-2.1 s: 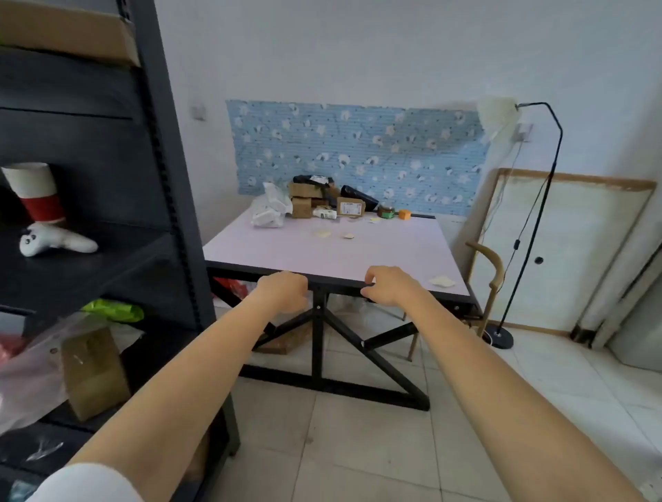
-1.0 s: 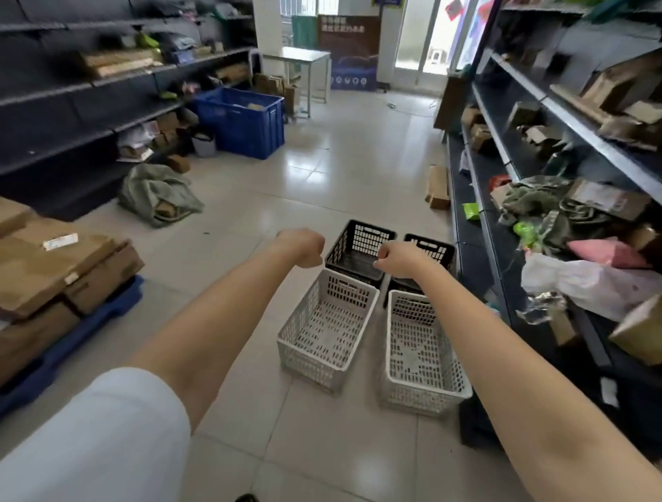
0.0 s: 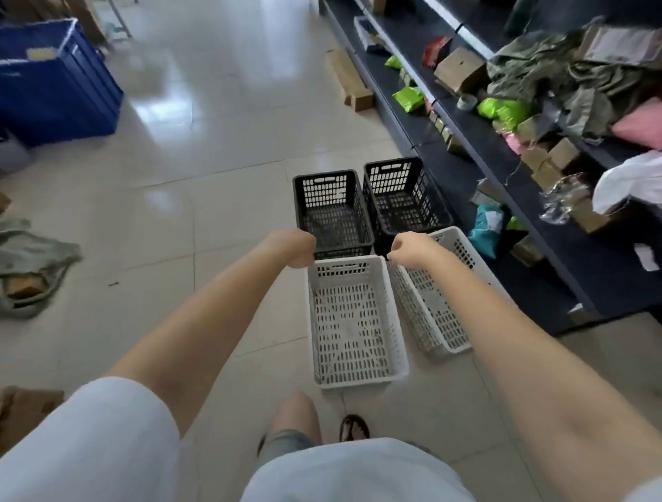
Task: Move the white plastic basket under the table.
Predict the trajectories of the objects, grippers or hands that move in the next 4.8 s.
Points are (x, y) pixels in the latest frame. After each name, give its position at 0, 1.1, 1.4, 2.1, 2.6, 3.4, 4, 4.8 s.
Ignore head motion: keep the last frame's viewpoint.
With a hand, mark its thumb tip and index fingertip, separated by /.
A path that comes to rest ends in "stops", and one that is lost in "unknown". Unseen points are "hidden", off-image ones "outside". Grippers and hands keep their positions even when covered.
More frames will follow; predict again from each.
white plastic basket: (354, 323) (352, 316) (351, 322) (374, 364) (538, 446) outside outside outside
left hand: (307, 255)/(305, 253) (341, 257)/(347, 251) (342, 260)/(347, 254) (388, 266)/(390, 262) (543, 308)/(535, 304) outside outside outside
right hand: (390, 253)/(395, 255) (361, 355)/(378, 366) (353, 378)/(372, 388) (408, 460)/(414, 473) outside outside outside outside

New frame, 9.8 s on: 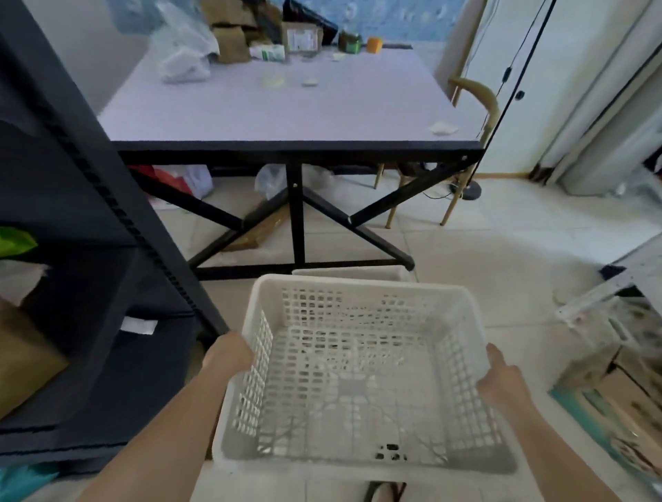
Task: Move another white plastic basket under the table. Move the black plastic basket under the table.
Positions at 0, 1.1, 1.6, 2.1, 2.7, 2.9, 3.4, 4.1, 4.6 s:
white plastic basket: (360, 375) (361, 281) (360, 280) (331, 311) stops
left hand: (242, 352)/(240, 351) (285, 270)/(277, 269) (287, 272)/(279, 270) (290, 291)/(280, 301) outside unknown
right hand: (482, 379)/(491, 346) (436, 269)/(446, 266) (437, 266)/(443, 266) (413, 256)/(408, 256) outside outside unknown

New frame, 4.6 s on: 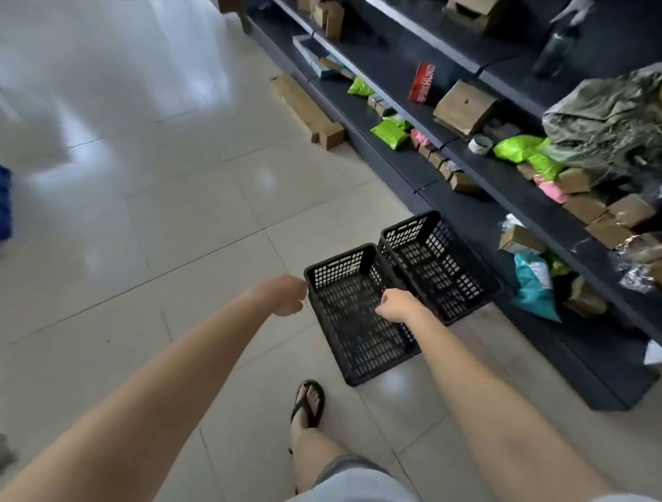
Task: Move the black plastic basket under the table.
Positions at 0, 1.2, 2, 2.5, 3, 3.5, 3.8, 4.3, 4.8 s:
black plastic basket: (358, 314) (358, 314) (361, 317) (400, 355) (570, 451) outside outside outside outside
left hand: (299, 299)/(299, 292) (341, 247)/(347, 244) (337, 258)/(340, 255) (380, 262)/(383, 259) (537, 315)/(534, 307) outside outside outside outside
right hand: (377, 309)/(383, 309) (382, 336)/(395, 342) (390, 368)/(402, 371) (468, 450)/(473, 452) outside outside outside outside outside

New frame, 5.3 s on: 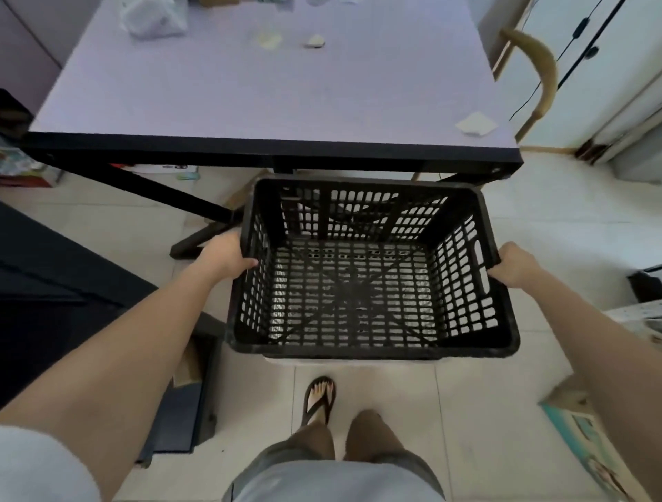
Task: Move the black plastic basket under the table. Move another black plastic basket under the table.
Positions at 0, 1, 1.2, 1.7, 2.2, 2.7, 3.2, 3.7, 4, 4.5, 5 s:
left hand: (258, 258)/(245, 242) (258, 267)/(245, 255) (257, 267)/(241, 256) (203, 326)/(184, 314) outside unknown
right hand: (490, 270)/(500, 264) (494, 271)/(506, 264) (493, 271)/(504, 259) (446, 264)/(451, 230) (160, 408)/(140, 377) outside outside outside outside outside outside

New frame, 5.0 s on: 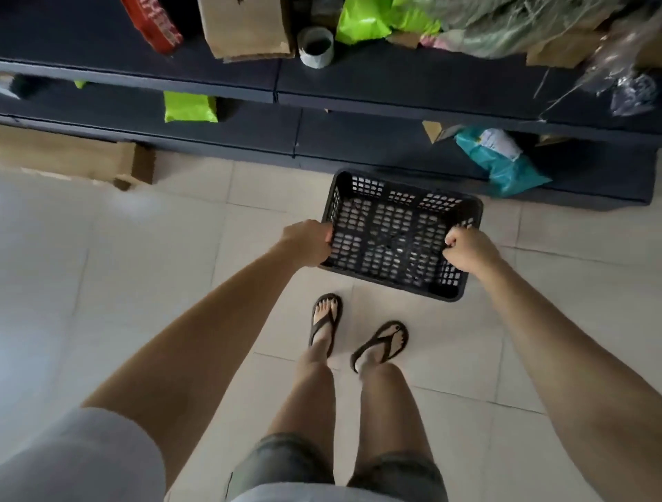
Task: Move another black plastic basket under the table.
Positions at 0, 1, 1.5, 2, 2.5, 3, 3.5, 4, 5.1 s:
black plastic basket: (399, 236) (394, 238) (437, 278) (640, 337) outside outside hidden outside outside
left hand: (328, 243)/(327, 234) (324, 231)/(327, 216) (361, 230)/(353, 226) (580, 229)/(560, 224) outside outside unknown
right hand: (445, 251)/(447, 246) (468, 269)/(471, 248) (541, 315)/(552, 289) outside outside outside unknown

